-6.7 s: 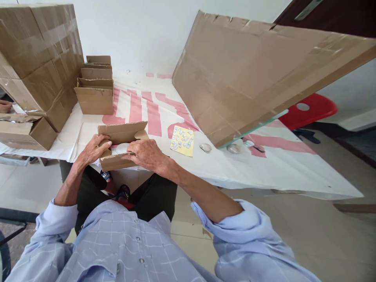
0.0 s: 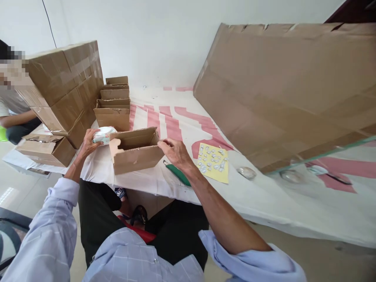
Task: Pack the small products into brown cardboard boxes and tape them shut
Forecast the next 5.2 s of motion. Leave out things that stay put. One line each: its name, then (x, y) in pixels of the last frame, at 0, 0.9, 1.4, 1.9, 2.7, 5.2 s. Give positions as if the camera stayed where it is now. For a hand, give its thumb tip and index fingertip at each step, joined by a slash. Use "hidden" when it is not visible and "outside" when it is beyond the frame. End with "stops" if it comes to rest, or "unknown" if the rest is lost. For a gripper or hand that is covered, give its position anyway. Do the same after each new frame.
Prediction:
open brown cardboard box: (136, 151) (137, 144) (141, 152) (144, 164) (142, 178) (113, 119)
pack of wet wipes: (104, 136) (106, 120) (106, 120) (106, 120) (106, 120) hidden
green utility knife: (178, 174) (178, 174) (178, 174) (178, 174) hidden (172, 165)
left hand: (102, 143)/(100, 132) (124, 125)/(120, 128) (119, 142)/(118, 137) (126, 184)/(119, 148) (126, 192)/(118, 158) (122, 132)/(117, 133)
right hand: (159, 143)/(159, 149) (147, 155)/(145, 149) (161, 150)/(158, 155) (168, 176)/(160, 175) (175, 188)/(156, 174) (177, 173)/(173, 166)

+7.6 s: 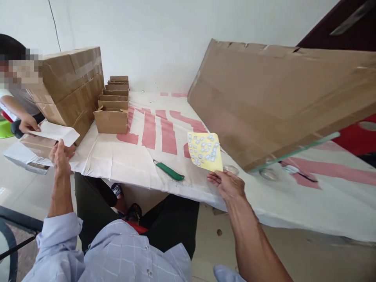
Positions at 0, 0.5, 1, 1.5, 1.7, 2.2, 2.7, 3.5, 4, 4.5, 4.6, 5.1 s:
yellow sticker sheet: (205, 151) (188, 148) (163, 152) (135, 158) (131, 160) (125, 162) (103, 161) (39, 150) (36, 138) (38, 131) stops
white paper sheet: (56, 132) (111, 155) (121, 170) stops
left hand: (61, 140)/(62, 143) (108, 161)/(106, 165) (112, 167)/(107, 165) (124, 163)/(124, 170) (119, 162)/(120, 170) (115, 163)/(114, 171) (93, 163)/(92, 171) (35, 151)/(32, 159) (22, 130)/(21, 130) (26, 137)/(25, 135) (38, 145)/(38, 143) (118, 178)/(111, 170)
right hand: (210, 172)/(219, 171) (195, 166)/(202, 169) (173, 169)/(178, 173) (148, 174)/(152, 177) (143, 176)/(146, 178) (140, 176)/(142, 179) (123, 172)/(124, 173) (112, 179)/(114, 177) (128, 184)/(131, 183) (133, 187)/(134, 186) stops

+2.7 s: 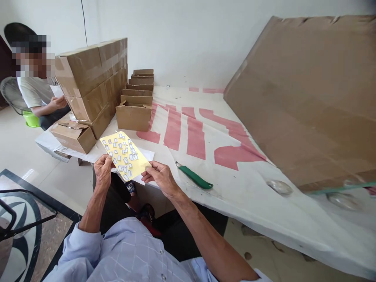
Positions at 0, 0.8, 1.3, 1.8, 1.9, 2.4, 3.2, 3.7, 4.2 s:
yellow sticker sheet: (125, 155) (64, 138) (62, 127) (67, 119) stops
white paper sheet: (146, 157) (146, 157) (146, 157) (146, 157) (146, 157) (140, 165) (161, 169) (242, 169) (239, 180)
left hand: (112, 156)/(110, 164) (61, 139)/(58, 145) (51, 119)/(50, 119) (54, 125)/(53, 124) (63, 134)/(64, 132) (134, 173)/(128, 165) (149, 178)/(145, 172) (159, 187)/(155, 180) (157, 187)/(152, 181)
right hand: (142, 169)/(143, 170) (130, 174)/(132, 172) (146, 181)/(148, 181) (150, 185)/(151, 184) (149, 184)/(150, 183) (149, 185)/(150, 183) (160, 176)/(161, 179) (253, 182)/(247, 187) (252, 190)/(250, 192)

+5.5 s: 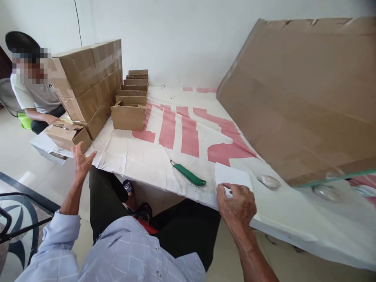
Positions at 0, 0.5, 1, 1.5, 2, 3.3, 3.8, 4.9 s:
white paper sheet: (233, 180) (243, 184) stops
green utility knife: (189, 175) (189, 175) (188, 171) (186, 170) (184, 168) hidden hidden hidden
taped brown cardboard box: (69, 136) (70, 137) (89, 143) (129, 157) (133, 157) (164, 162) (165, 161) (185, 164)
left hand: (96, 152)/(85, 142) (61, 128)/(47, 128) (82, 133)/(72, 131) (115, 153)/(106, 144) (119, 159)/(114, 145) (152, 185)/(152, 139) (164, 185)/(154, 147) (200, 198)/(186, 152)
right hand: (221, 186)/(219, 186) (207, 180)/(206, 180) (193, 178)/(193, 173) (187, 177)/(188, 170) (183, 175)/(183, 167) (192, 167)/(189, 160) (194, 166)/(187, 158) (187, 162)/(175, 157)

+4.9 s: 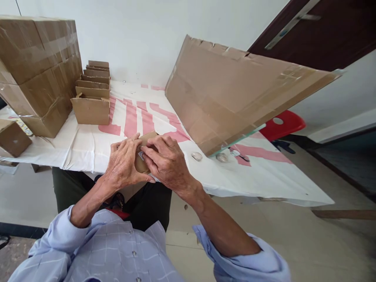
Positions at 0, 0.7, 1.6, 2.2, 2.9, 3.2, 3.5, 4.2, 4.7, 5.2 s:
left hand: (158, 180)/(145, 144) (152, 180)/(146, 145) (153, 179)/(146, 146) (154, 179)/(148, 144) (152, 179)/(147, 144) (150, 177)/(146, 144) (146, 174)/(143, 144) (146, 172)/(145, 143) (148, 173)/(146, 143) (148, 178)/(149, 144)
right hand: (146, 152)/(137, 149) (145, 155)/(137, 157) (144, 154)/(138, 155) (148, 154)/(140, 154) (148, 155)/(140, 157) (146, 155)/(140, 158) (142, 156)/(137, 159) (145, 156)/(139, 160) (145, 157)/(140, 161) (145, 155)/(139, 159)

